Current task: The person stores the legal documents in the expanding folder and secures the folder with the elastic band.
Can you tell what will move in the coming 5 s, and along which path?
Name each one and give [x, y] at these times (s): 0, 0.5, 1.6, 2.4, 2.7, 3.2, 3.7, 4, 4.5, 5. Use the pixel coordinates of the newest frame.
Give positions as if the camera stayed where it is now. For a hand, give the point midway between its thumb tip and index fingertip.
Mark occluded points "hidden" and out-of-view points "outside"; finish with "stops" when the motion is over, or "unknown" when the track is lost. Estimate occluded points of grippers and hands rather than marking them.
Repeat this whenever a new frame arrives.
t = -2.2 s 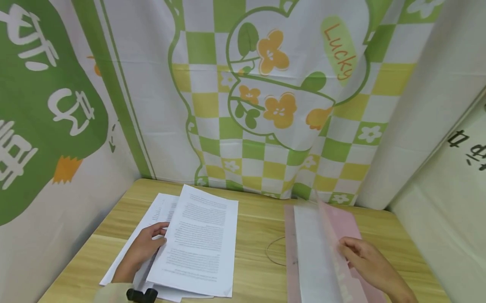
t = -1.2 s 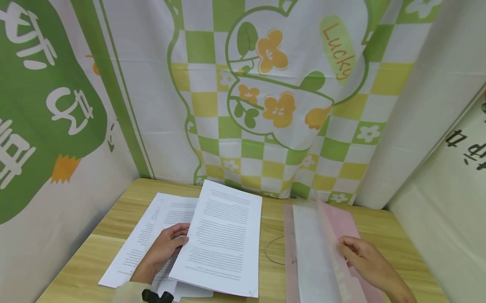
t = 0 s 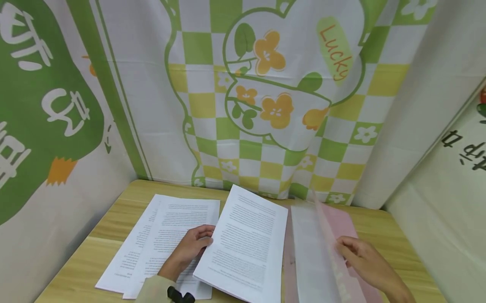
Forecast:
printed white document: [247, 244] [252, 245] [270, 246] [276, 245] [275, 246] [277, 245] [283, 247] [286, 248] [293, 251] [297, 252]
left hand: [219, 232] [225, 232] [242, 232] [248, 236] [248, 239] [249, 239] [256, 237] [259, 238] [268, 240] [273, 243]

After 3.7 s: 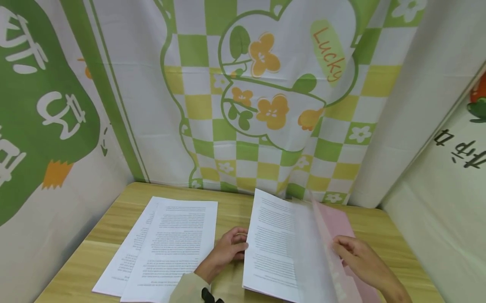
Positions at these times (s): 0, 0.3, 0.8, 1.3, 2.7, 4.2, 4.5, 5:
printed white document: [280, 247] [284, 248] [291, 250] [295, 251] [305, 252] [312, 253] stops
left hand: [253, 237] [257, 238] [265, 240] [270, 243] [285, 247] [295, 249] stops

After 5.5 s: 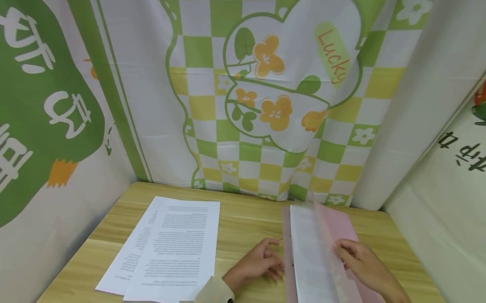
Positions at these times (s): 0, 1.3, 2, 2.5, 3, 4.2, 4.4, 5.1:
printed white document: [179, 247] [179, 247] [179, 247] [179, 248] [178, 247] [178, 248] [179, 247] [200, 241]
left hand: [284, 249] [186, 241] [168, 244] [166, 248] [167, 245] [149, 238] [153, 238] [174, 239]

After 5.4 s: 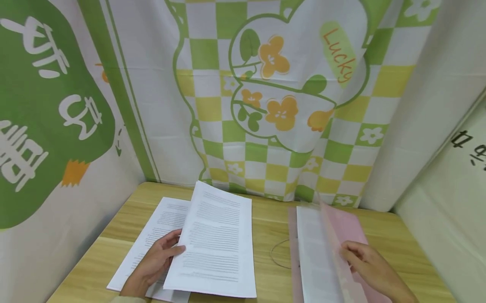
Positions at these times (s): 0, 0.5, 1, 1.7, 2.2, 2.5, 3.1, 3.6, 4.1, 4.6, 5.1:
printed white document: [216, 239] [233, 234] [247, 239] [259, 243] [265, 243] [269, 243] [276, 243] [282, 243] [290, 245] [298, 247] [304, 248]
left hand: [190, 237] [208, 232] [222, 235] [234, 237] [239, 236] [242, 234] [249, 234] [256, 234] [264, 237] [274, 240] [281, 241]

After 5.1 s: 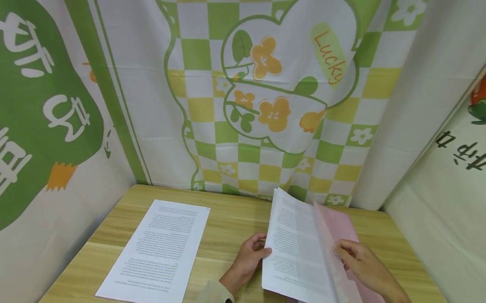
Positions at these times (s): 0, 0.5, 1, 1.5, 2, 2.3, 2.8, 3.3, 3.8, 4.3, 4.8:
printed white document: [297, 248] [299, 251] [301, 252] [303, 252] [306, 253] [307, 253] [309, 253] [310, 254] stops
left hand: [275, 242] [278, 243] [281, 245] [282, 246] [284, 242] [287, 243] [291, 244] [293, 245] [297, 245] [300, 247] [301, 247]

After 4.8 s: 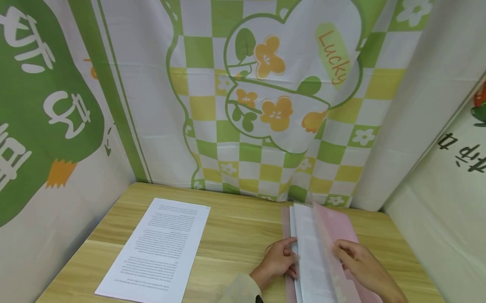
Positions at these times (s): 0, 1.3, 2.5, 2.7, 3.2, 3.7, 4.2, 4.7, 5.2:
printed white document: [158, 247] [158, 247] [162, 248] [163, 249] [166, 248] [168, 249] [184, 250] [189, 249] [194, 248]
left hand: [301, 247] [245, 243] [160, 234] [155, 235] [155, 235] [150, 232] [158, 236] [165, 237] [169, 235]

